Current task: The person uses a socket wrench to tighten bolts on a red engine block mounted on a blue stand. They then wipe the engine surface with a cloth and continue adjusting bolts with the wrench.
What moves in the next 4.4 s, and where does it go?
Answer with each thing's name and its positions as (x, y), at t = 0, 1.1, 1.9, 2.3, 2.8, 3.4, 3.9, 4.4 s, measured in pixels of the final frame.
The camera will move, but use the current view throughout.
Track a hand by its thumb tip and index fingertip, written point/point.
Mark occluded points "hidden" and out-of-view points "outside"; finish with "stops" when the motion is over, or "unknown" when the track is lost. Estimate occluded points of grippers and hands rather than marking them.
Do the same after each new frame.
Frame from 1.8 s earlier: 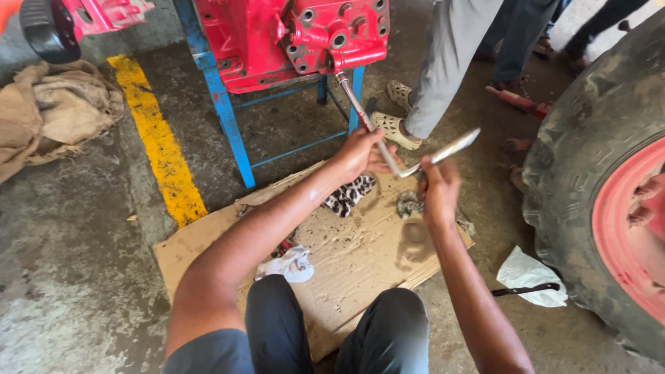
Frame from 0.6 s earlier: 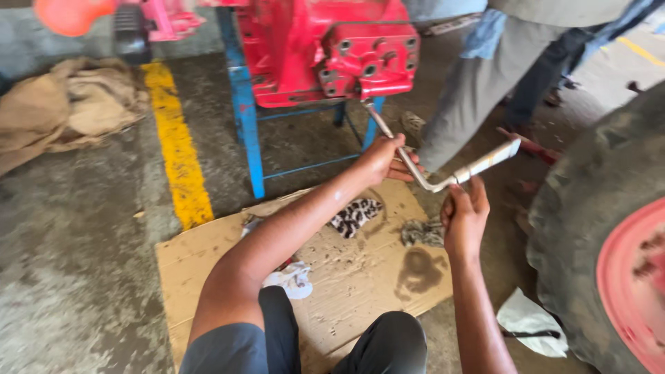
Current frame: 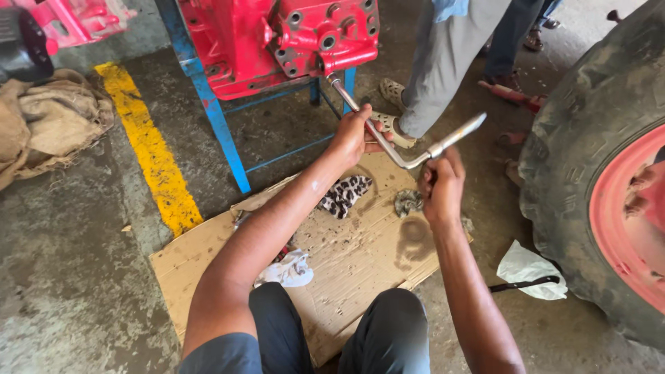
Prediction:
L-shaped metal socket wrench: (393, 154) (383, 166) (393, 160) (384, 170) (374, 176) (372, 156) (344, 228) (318, 242)
left hand: (369, 102)/(375, 112) (367, 115)/(372, 129) (371, 113)/(377, 126) (361, 113)/(363, 120) (359, 110)/(364, 122) (349, 103)/(359, 108) (331, 176)/(340, 183) (305, 191)/(315, 200)
right hand: (433, 161)/(434, 149) (373, 205)/(362, 194) (424, 170)/(421, 155) (405, 179)/(396, 184) (372, 209)/(351, 210) (374, 198)/(356, 201) (350, 57)/(326, 63) (347, 157)/(345, 153)

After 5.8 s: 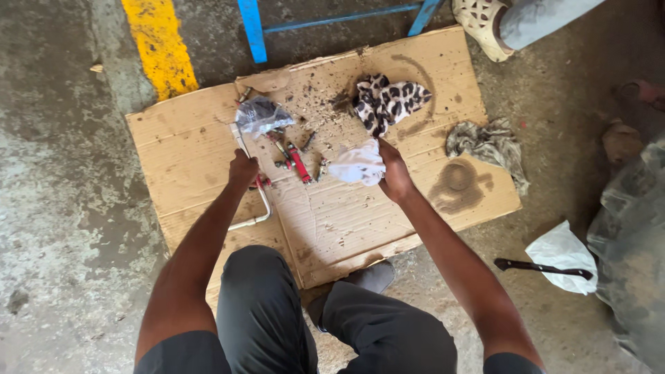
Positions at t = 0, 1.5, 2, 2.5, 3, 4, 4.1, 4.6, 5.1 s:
white wiping cloth: (359, 165) outside hidden hidden hidden hidden hidden hidden hidden
left hand: (258, 154)/(246, 155) (657, 206)/(627, 143) unknown
right hand: (376, 146)/(364, 143) outside/(564, 97) unknown

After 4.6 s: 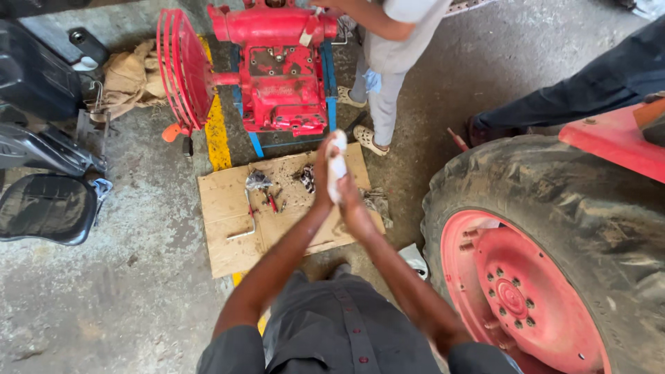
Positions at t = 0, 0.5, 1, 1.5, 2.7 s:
white wiping cloth: (336, 166) (338, 178) (372, 192) (349, 180) (307, 167)
left hand: (341, 153)/(341, 139) (348, 169)/(338, 154) (367, 181)/(376, 171) (349, 176)/(346, 165) (320, 170)/(316, 154)
right hand: (345, 177)/(338, 166) (354, 176)/(342, 161) (391, 161)/(383, 151) (361, 177)/(340, 175) (316, 159)/(315, 151)

